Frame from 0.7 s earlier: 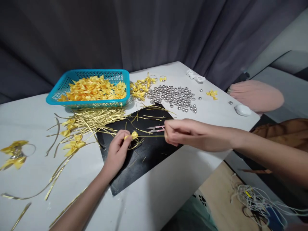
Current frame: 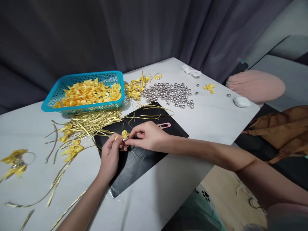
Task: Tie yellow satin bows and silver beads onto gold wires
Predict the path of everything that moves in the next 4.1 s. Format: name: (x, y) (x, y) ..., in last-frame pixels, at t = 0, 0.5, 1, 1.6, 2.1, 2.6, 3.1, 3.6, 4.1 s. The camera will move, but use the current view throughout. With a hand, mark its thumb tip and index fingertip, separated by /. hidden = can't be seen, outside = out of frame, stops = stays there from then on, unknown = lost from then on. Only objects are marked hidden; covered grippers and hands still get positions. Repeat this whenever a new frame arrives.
thin gold wire: (131, 148) (135, 141) (141, 140) (141, 141) (139, 141) (143, 136) (150, 138) (152, 138) (152, 127)
pink thread snips: (163, 126) (157, 127) (152, 128) (158, 128) stops
left hand: (121, 135)/(121, 146) (129, 138)/(127, 147) (127, 136)/(126, 146) (126, 136)/(128, 146) (126, 136)/(130, 148) (124, 136)/(127, 147) (126, 136)/(128, 147) stops
right hand: (125, 143)/(130, 142) (137, 139)/(151, 140) (152, 129)/(163, 129) (151, 138)/(155, 132) (165, 141)/(135, 126) (160, 140)/(155, 143) (173, 142)/(166, 143) (176, 144)/(175, 143) (174, 119)/(172, 122)

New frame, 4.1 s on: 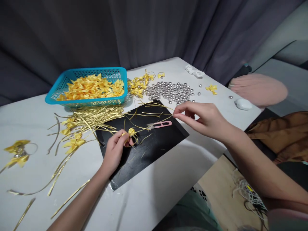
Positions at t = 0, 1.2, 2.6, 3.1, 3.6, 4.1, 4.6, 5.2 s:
thin gold wire: (154, 124) (155, 137) (138, 143) (139, 141) stops
left hand: (129, 133)/(131, 144) (129, 133)/(130, 143) (132, 137)/(133, 145) (134, 137)/(136, 146) (132, 137)/(135, 145) (133, 135)/(135, 147) (135, 137)/(135, 147) (132, 136)/(136, 144)
right hand: (177, 116)/(174, 119) (178, 144)/(174, 149) (141, 141)/(141, 145) (144, 141)/(145, 147) (143, 141)/(143, 145) (143, 142)/(143, 148) (144, 143)/(143, 148) (141, 142)/(142, 145)

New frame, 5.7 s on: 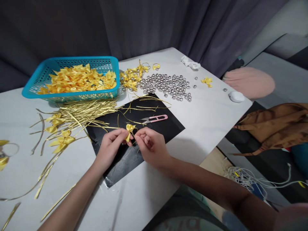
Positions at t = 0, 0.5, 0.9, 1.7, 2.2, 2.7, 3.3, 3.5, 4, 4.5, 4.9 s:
left hand: (129, 131)/(131, 141) (128, 131)/(132, 140) (126, 131)/(130, 140) (126, 131)/(130, 140) (125, 131)/(128, 140) (125, 133)/(125, 143) (125, 132)/(128, 144) (124, 132)/(127, 143) (123, 128)/(127, 142) (126, 133)/(124, 144) (124, 130)/(123, 144)
right hand: (137, 138)/(137, 141) (137, 138)/(136, 140) (137, 139)/(137, 141) (137, 137)/(137, 142) (134, 137)/(135, 139) (131, 136)/(133, 139) (132, 137)/(133, 139) (133, 137)/(134, 139) (132, 138)/(134, 139) (132, 137)/(133, 139) (131, 135)/(133, 138)

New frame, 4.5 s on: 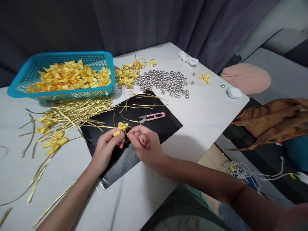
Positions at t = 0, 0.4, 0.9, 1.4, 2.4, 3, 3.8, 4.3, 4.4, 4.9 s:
thin gold wire: (127, 135) (126, 134) (132, 129) (136, 111) (130, 133) stops
left hand: (122, 132)/(120, 144) (120, 130)/(119, 144) (115, 128)/(117, 143) (116, 124)/(123, 136) (124, 132)/(122, 134) (123, 132)/(124, 135) (123, 131)/(122, 132) stops
right hand: (128, 136)/(129, 139) (127, 135)/(129, 137) (142, 120)/(141, 122) (156, 80)/(156, 85) (132, 131)/(133, 135) stops

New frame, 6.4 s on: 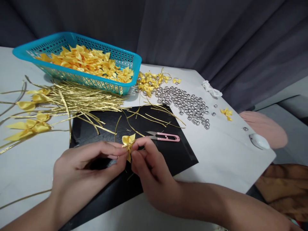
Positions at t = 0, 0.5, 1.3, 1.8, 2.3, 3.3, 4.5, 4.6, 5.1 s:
yellow satin bow: (128, 144) (129, 143) (130, 144) (130, 144) (131, 144) (129, 139) (126, 138) (123, 138) (117, 144)
left hand: (123, 154)/(121, 156) (125, 151)/(123, 146) (123, 145)/(123, 144) (122, 149)/(125, 146) (126, 155)/(129, 152) (125, 147)/(123, 147) (123, 147)/(120, 143) (121, 146)/(120, 144) (120, 145)/(121, 144)
right hand: (134, 152)/(132, 155) (136, 149)/(134, 154) (137, 150)/(136, 154) (138, 148)/(135, 152) (136, 150)/(134, 152) (128, 150)/(130, 147) (133, 135)/(133, 137) (129, 137)/(133, 140) (122, 134)/(123, 136)

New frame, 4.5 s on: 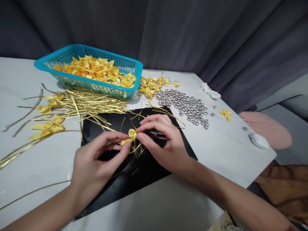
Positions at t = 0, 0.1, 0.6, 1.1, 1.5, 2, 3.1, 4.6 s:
yellow satin bow: (131, 136) (129, 136) (123, 141) (123, 138) (124, 137) (132, 136) (129, 131) (130, 132)
thin gold wire: (136, 148) (134, 149) (134, 150) (133, 147) (132, 146) (138, 124) (133, 135) (137, 125)
left hand: (129, 144)/(126, 141) (127, 143)/(126, 142) (126, 142)/(127, 141) (124, 140)/(125, 139) (123, 139)/(123, 139) (128, 143)/(129, 144) (127, 138)/(122, 138) (125, 136)/(128, 137)
right hand: (138, 133)/(138, 135) (134, 135)/(137, 137) (127, 132)/(129, 134) (125, 128)/(129, 133) (120, 127)/(124, 133) (146, 90)/(147, 103) (134, 140)/(138, 146) (139, 117)/(146, 122)

